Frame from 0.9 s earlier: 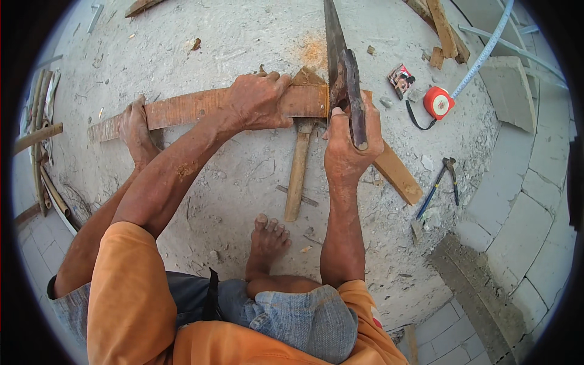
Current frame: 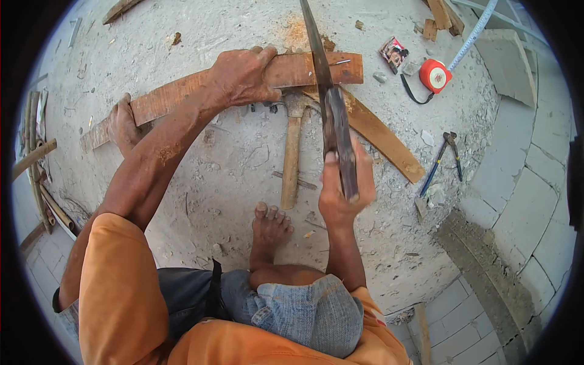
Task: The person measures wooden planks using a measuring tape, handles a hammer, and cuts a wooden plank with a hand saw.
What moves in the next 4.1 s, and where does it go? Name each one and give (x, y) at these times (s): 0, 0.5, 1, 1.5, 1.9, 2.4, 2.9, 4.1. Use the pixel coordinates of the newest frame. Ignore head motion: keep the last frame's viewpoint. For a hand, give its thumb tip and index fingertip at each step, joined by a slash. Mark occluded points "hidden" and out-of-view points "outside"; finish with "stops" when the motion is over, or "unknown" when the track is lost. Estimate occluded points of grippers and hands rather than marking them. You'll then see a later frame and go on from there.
hand saw with dark handle: (330, 96) (328, 109) (319, 138) (322, 84) (320, 72) (320, 115) (325, 176) (317, 170)
long reddish-brown wooden plank: (201, 89) (196, 76) (194, 86) (201, 88) (200, 89) (199, 88) (207, 82) (195, 82)
left hand: (271, 88)/(269, 53) (263, 78)/(262, 42) (258, 91)/(256, 57) (265, 100)/(265, 63) (264, 95)/(265, 59) (261, 106)/(263, 70) (267, 89)/(268, 53) (261, 88)/(260, 53)
right hand: (329, 155)/(347, 131) (335, 191)/(352, 171) (326, 180)/(344, 160) (323, 135)/(340, 113) (322, 135)/(334, 116) (316, 178)/(334, 157) (325, 193)/(343, 175) (315, 216)/(325, 198)

